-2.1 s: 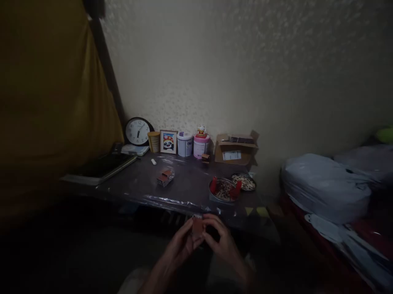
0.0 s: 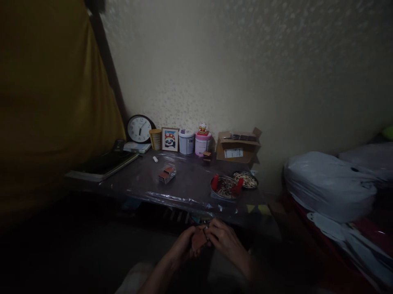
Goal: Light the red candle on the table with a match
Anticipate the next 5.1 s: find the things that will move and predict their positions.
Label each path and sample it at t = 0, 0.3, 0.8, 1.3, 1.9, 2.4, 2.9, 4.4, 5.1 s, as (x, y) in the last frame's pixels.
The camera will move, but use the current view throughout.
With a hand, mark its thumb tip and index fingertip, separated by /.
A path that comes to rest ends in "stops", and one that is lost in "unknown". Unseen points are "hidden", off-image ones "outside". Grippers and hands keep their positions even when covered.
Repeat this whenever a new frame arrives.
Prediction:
small brown matchbox: (199, 239) (199, 240) (199, 240) (198, 241) (199, 239) (200, 237) (199, 237) (195, 222) (196, 226)
left hand: (200, 229)/(209, 229) (200, 229)/(209, 229) (201, 229)/(209, 231) (200, 228)/(209, 227) (201, 229)/(210, 227) (199, 227)/(209, 223) (199, 227)/(207, 229) (190, 215)/(193, 207) (192, 216)/(196, 216)
right hand: (209, 234)/(209, 243) (208, 234)/(210, 243) (208, 235)/(211, 242) (209, 235)/(209, 239) (209, 234)/(206, 237) (210, 225)/(208, 229) (205, 230)/(199, 233) (197, 232)/(200, 212) (200, 235)/(199, 217)

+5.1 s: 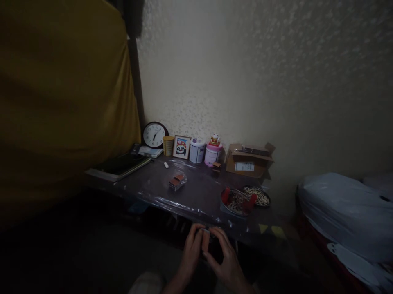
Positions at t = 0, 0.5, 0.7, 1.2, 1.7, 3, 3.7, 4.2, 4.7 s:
small brown matchbox: (206, 240) (210, 234) (210, 234) (209, 233) (212, 236) (212, 235) (215, 232) stops
wooden matchstick: hidden hidden hidden (219, 228) (218, 229) (217, 229) (224, 228) (226, 234) (226, 236)
left hand: (202, 229)/(206, 230) (211, 239)/(211, 228) (212, 239)/(212, 228) (208, 234)/(209, 227) (210, 238)/(211, 229) (210, 236)/(210, 228) (213, 231)/(214, 229) stops
right hand: (209, 251)/(210, 231) (216, 241)/(215, 231) (216, 241)/(215, 231) (228, 230)/(224, 227) (224, 235)/(219, 234) (223, 234)/(219, 233) (232, 233)/(228, 232) (234, 240)/(230, 239) (236, 246)/(229, 241)

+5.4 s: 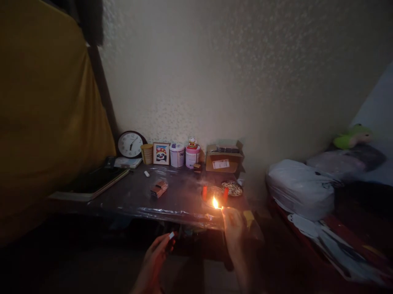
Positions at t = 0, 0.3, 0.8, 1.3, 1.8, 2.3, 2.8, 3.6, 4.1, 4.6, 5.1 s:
wooden matchstick: (219, 208) (218, 207) (216, 205) (215, 202) (214, 199) (212, 190) (209, 186) stops
right hand: (226, 211)/(223, 214) (224, 209)/(222, 212) (220, 207)/(218, 208) (219, 204)/(217, 204) (218, 200)/(218, 201) (215, 193)/(216, 194) (213, 188)/(213, 189) stops

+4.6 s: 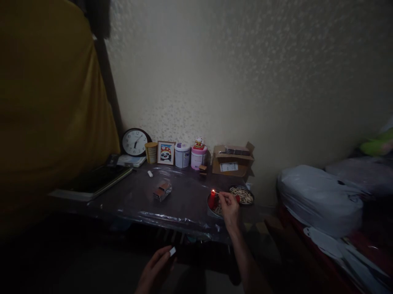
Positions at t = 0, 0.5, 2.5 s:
small brown matchbox: (171, 254) (171, 254) (193, 253)
left hand: (170, 253)/(172, 249) (168, 253)/(172, 249) (193, 254)/(192, 245)
right hand: (220, 195)/(219, 195) (221, 195)/(221, 195) (200, 251)/(198, 244)

